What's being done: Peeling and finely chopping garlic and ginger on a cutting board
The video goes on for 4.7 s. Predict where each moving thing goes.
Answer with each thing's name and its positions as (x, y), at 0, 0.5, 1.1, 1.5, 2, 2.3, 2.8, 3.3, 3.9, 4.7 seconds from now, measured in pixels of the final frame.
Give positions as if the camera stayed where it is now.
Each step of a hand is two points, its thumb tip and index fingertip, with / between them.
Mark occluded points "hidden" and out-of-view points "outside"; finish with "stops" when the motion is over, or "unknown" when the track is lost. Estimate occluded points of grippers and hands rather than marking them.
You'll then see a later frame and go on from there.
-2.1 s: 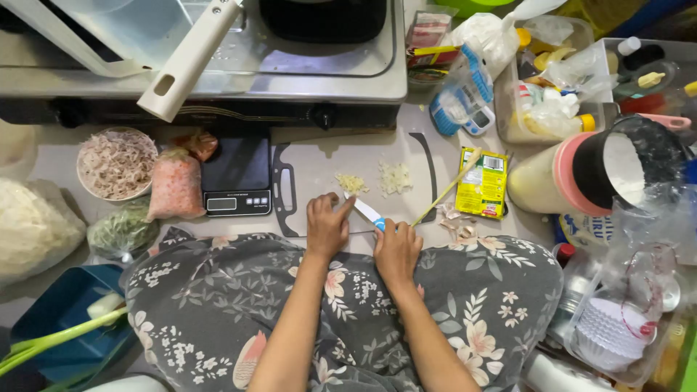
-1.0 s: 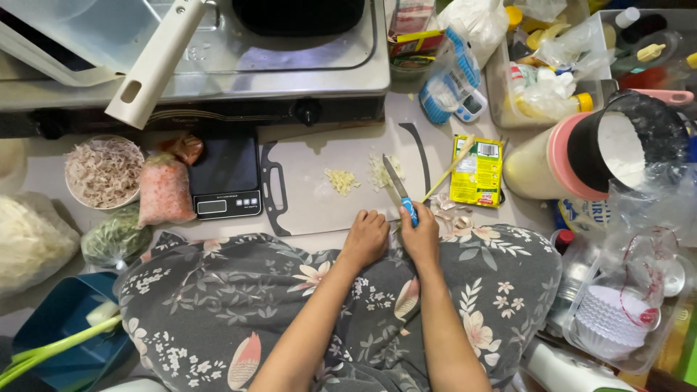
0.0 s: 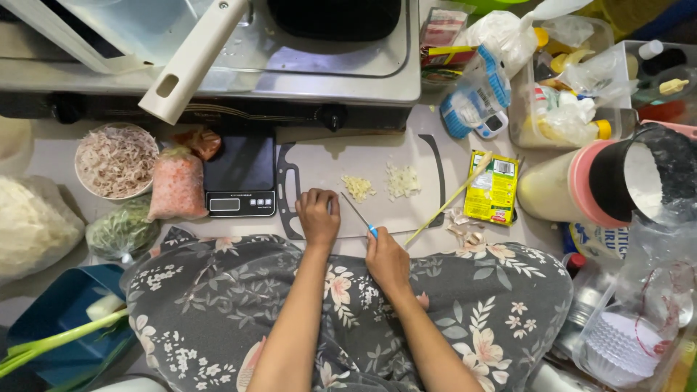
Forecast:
blue-handled knife: (366, 223) (361, 221) (359, 222) (366, 215) (369, 215) (377, 211) (383, 212) (365, 209) (356, 207) (381, 198)
pile of chopped yellowish garlic: (358, 187) (358, 187) (358, 187) (361, 185) (360, 183) (356, 186) (358, 187) (363, 184) (378, 183) (389, 180)
left hand: (335, 198)/(335, 199) (335, 199)/(335, 199) (334, 198)/(318, 191) (334, 201)/(318, 188) (342, 201)/(333, 171) (346, 204)/(338, 169) (338, 212)/(329, 192) (333, 215)/(325, 195) stops
right hand: (369, 234)/(374, 239) (364, 234)/(371, 239) (364, 235)/(370, 242) (371, 231)/(376, 238) (372, 230)/(377, 238) (379, 226)/(383, 232) (384, 229)/(386, 233) (370, 229)/(376, 228) (357, 224)/(366, 223) (378, 215)/(385, 217)

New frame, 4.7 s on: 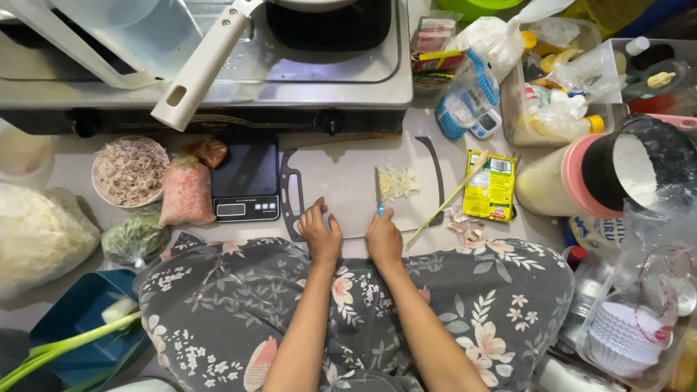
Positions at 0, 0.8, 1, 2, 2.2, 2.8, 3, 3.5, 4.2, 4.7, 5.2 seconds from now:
blue-handled knife: (379, 200) (377, 213) (372, 216) (368, 210) stops
green onion stalk: (76, 342) (76, 342) (76, 342) (76, 342) (76, 342) (76, 342) (76, 342) (76, 342) (51, 382) outside (46, 384)
white onion piece: (119, 310) (119, 310) (119, 310) (119, 310) (119, 310) (119, 310) (119, 310) (119, 310) (102, 312) (89, 314) (97, 320)
left hand: (333, 218)/(325, 199) (333, 219)/(325, 200) (333, 219)/(325, 200) (331, 220)/(325, 202) (333, 220)/(327, 202) (342, 229)/(343, 212) (320, 233)/(319, 216) (127, 295)/(107, 286) (108, 313)/(98, 316) (99, 322)/(54, 325) (84, 343)/(50, 340)
right hand: (376, 217)/(383, 219) (378, 229)/(385, 230) (375, 231)/(382, 234) (370, 228)/(378, 215) (364, 226)/(369, 213) (347, 233)/(347, 228) (322, 232)/(322, 228) (155, 278)/(147, 277) (86, 311)/(74, 316) (89, 303)/(77, 307) (93, 305)/(79, 313)

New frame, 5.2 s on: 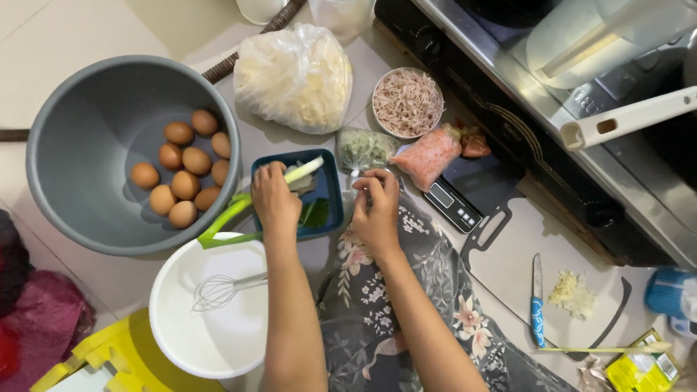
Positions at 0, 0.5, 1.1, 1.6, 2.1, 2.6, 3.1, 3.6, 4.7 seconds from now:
green onion stalk: (251, 196) (269, 191) stops
garlic bulb: outside outside outside outside outside outside (584, 387) (568, 364) (511, 319)
left hand: (293, 194)/(283, 173) (309, 227)/(313, 228) (333, 204)/(331, 200) (455, 236)/(459, 228) (480, 299)/(487, 293) (491, 319)/(490, 311) (502, 320)/(497, 316) (505, 334)/(499, 325) (515, 326)/(521, 322)
right hand: (359, 191)/(355, 191) (360, 194)/(355, 194) (394, 192)/(389, 199) (432, 222)/(431, 218) (508, 316)/(509, 309) (545, 389)/outside outside (570, 363)/(580, 362) (518, 335)/(535, 318)

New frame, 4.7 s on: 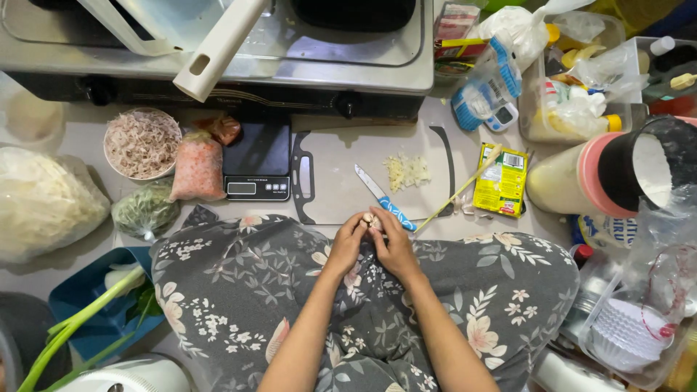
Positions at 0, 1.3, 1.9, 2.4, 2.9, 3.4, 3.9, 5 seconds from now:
blue-handled knife: (383, 199) (383, 199) (383, 199) (384, 200) (391, 196) (372, 204) (369, 203) (365, 197)
garlic bulb: (369, 219) (382, 215) (493, 218) (512, 222) stops
garlic clove: hidden (363, 221) (352, 212) (353, 210) (353, 202) (360, 199) stops
left hand: (367, 224)/(375, 215) (366, 220)/(368, 220) (352, 212)/(355, 206) (356, 216)/(351, 205) (357, 203)/(358, 198) stops
right hand: (371, 230)/(370, 208) (384, 218)/(386, 202) (471, 205)/(468, 204) (387, 215)/(390, 199) (391, 211)/(397, 201) (375, 215)/(379, 212) (376, 216)/(380, 219) (371, 207)/(370, 211)

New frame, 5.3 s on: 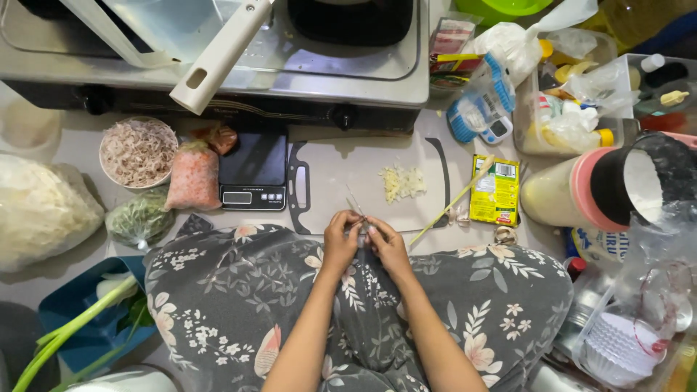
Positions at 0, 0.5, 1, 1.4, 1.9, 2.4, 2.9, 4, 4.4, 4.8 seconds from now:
blue-handled knife: (362, 212) (361, 223) (381, 222) (449, 217) (467, 214) (491, 203) (500, 191) (376, 221) stops
garlic clove: (360, 220) (359, 222) (342, 219) (390, 226) (394, 222) (398, 220) (405, 224) (372, 219) stops
left hand: (362, 226)/(358, 222) (361, 227)/(355, 216) (336, 219)/(336, 214) (382, 223)/(386, 217) (392, 224)/(390, 216) (396, 223)/(392, 217) (404, 226)/(400, 218) (379, 225)/(371, 213) (376, 222)/(370, 211) (374, 221)/(370, 210)
right hand: (372, 230)/(367, 219) (374, 232)/(367, 220) (388, 226)/(387, 211) (455, 224)/(474, 220) (453, 213)/(471, 211) (475, 207)/(488, 200) (486, 210)/(496, 199) (382, 235)/(378, 218) (387, 232)/(382, 219) (388, 231)/(383, 217)

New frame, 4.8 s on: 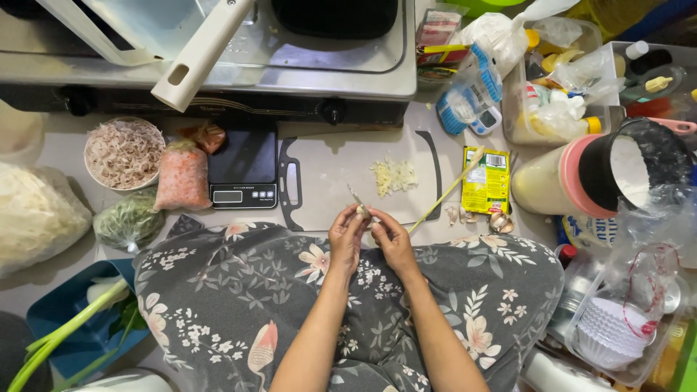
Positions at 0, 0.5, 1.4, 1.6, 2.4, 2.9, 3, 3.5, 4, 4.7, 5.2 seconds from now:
blue-handled knife: (365, 211) (372, 211) (358, 215) (362, 214) (369, 212) (369, 212) (370, 212) (375, 208) (368, 209) (372, 210) (387, 213)
right hand: (376, 226)/(370, 211) (379, 222)/(377, 204) (365, 228)/(363, 211) (372, 225)/(366, 213) (381, 219)/(374, 210) (381, 217)/(373, 210) (382, 216)/(375, 209) (385, 215)/(378, 209) (380, 218)/(373, 210) (380, 217)/(374, 208) (389, 215)/(387, 202)

